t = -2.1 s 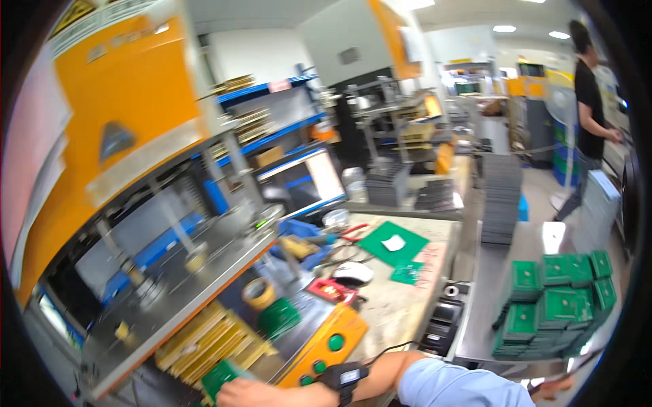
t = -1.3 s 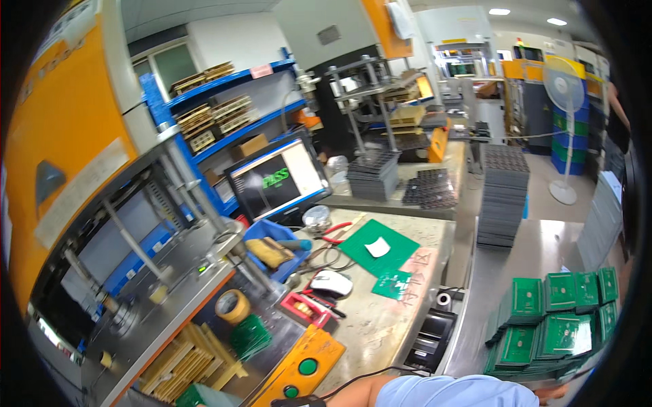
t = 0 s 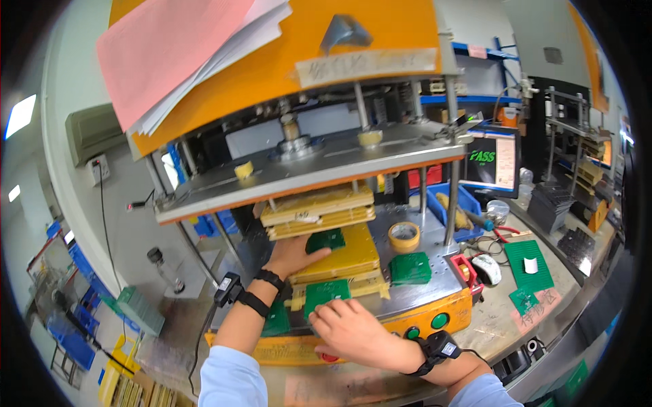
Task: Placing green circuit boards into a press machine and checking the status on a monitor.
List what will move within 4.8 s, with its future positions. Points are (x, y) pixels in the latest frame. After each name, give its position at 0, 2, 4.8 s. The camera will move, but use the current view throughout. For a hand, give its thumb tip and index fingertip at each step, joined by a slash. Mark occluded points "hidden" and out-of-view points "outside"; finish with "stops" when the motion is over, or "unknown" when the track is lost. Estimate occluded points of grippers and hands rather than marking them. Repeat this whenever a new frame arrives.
green circuit board: (326, 240) (269, 317) (269, 317)
green circuit board: (327, 296) (331, 246) (267, 316)
left hand: (327, 252)/(315, 224) (290, 385)/(291, 381) (241, 352)/(237, 344)
right hand: (321, 350)/(315, 320) (332, 276)/(328, 249) (313, 348)/(308, 313)

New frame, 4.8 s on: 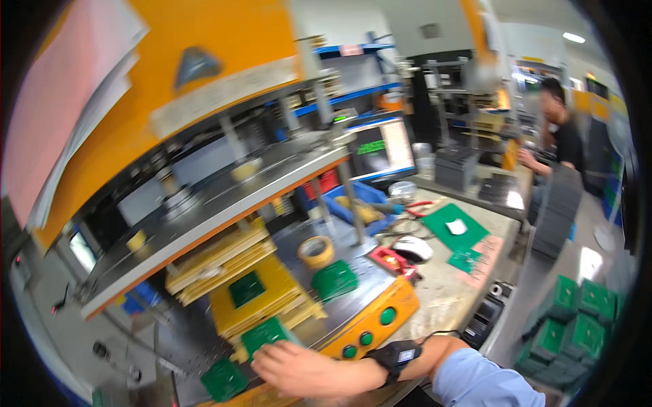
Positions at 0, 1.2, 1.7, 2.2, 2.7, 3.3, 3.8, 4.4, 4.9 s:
green circuit board: (265, 337) (268, 340) (251, 288) (250, 287) (236, 295) hidden hidden hidden hidden
right hand: (282, 390)/(257, 362) (283, 357)/(264, 319) (258, 304)/(247, 281) (257, 301)/(245, 280) (274, 373)/(253, 339) (286, 388)/(267, 359) (282, 387)/(265, 364) (284, 390)/(264, 365) (244, 300)/(237, 234)

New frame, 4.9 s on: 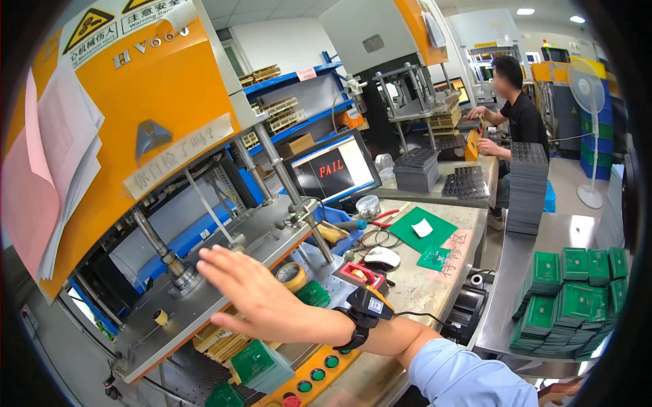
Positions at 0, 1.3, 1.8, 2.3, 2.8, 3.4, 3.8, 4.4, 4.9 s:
right hand: (218, 321)/(201, 269) outside outside outside (352, 375)/(352, 348) outside outside (472, 286)/(471, 273) (464, 311)/(466, 302)

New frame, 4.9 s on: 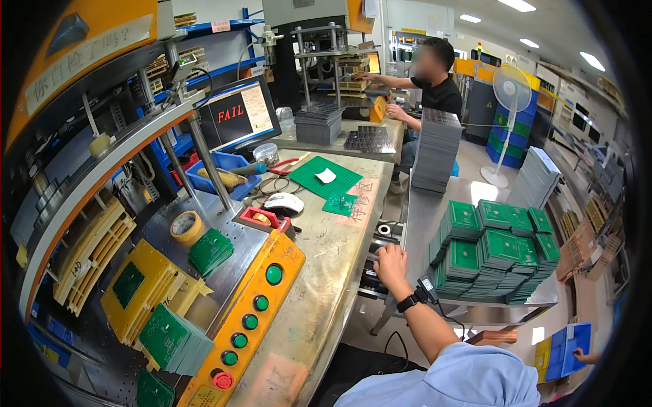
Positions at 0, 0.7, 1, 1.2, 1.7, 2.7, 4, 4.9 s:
green circuit board: (128, 284) (128, 284) (128, 284) (128, 284) (128, 284) (128, 284) (165, 361) (274, 393)
small white paper label: hidden hidden hidden (295, 210) (285, 227) (298, 235) (281, 275) (282, 371)
left hand: outside outside outside outside outside outside (190, 383)/(138, 362) (292, 403)/(262, 393)
right hand: (377, 262)/(378, 253) (373, 254)/(375, 255) (323, 210)/(324, 208) (292, 204)/(294, 204) (279, 219)/(282, 224) (289, 223)/(293, 234) (264, 275)/(272, 278) (195, 334)/(180, 309)

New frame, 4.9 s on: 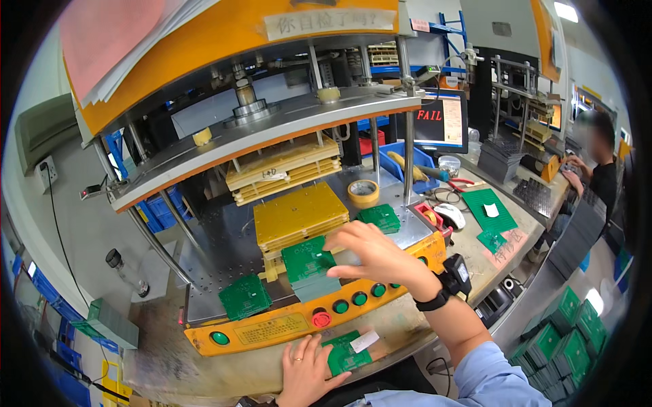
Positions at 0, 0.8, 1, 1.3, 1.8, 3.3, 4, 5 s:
green circuit board: (308, 259) (293, 208) (293, 209) (293, 208) (293, 207) hidden hidden (290, 209)
left hand: (344, 372)/(332, 349) (291, 371)/(285, 363) (290, 372)/(285, 365) (287, 371)/(283, 365) (285, 370)/(282, 364) (250, 362)/(247, 363) (248, 364)/(245, 367) (288, 228)/(275, 203)
right hand: (333, 273)/(334, 248) (300, 229)/(289, 205) (299, 227)/(291, 209) (300, 227)/(291, 207) (300, 226)/(290, 207) (311, 313)/(300, 278) (308, 316)/(299, 284) (316, 277)/(309, 240)

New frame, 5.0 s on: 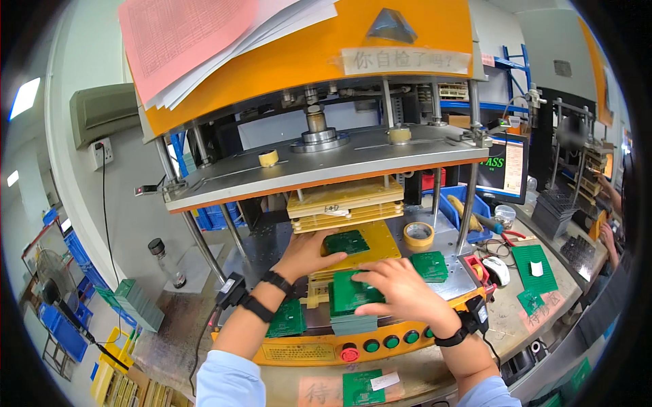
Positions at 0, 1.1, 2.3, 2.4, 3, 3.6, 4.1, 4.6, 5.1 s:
green circuit board: (345, 242) hidden (280, 316) (280, 316) (280, 316) (280, 316) (280, 316) (280, 316) hidden
green circuit board: (354, 289) (352, 243) (349, 244) (349, 244) hidden hidden (350, 244) (279, 282) (279, 313)
green circuit board: hidden (350, 295) (350, 295) (350, 295) (350, 295) (350, 295) (351, 299) (366, 272) (349, 242)
left hand: (340, 259)/(332, 232) (297, 374)/(293, 353) (270, 377)/(260, 364) (272, 377)/(262, 364) (269, 374)/(267, 372) (269, 374)/(268, 371) (342, 255)/(326, 228) (282, 301)/(269, 273) (294, 387)/(291, 376)
right hand: (357, 313)/(358, 277) (353, 260)/(348, 241) (340, 338)/(342, 313) (340, 339)/(343, 314) (333, 335)/(337, 314) (334, 332)/(340, 311) (348, 320)/(349, 288) (366, 293)/(364, 265) (346, 258)/(343, 240)

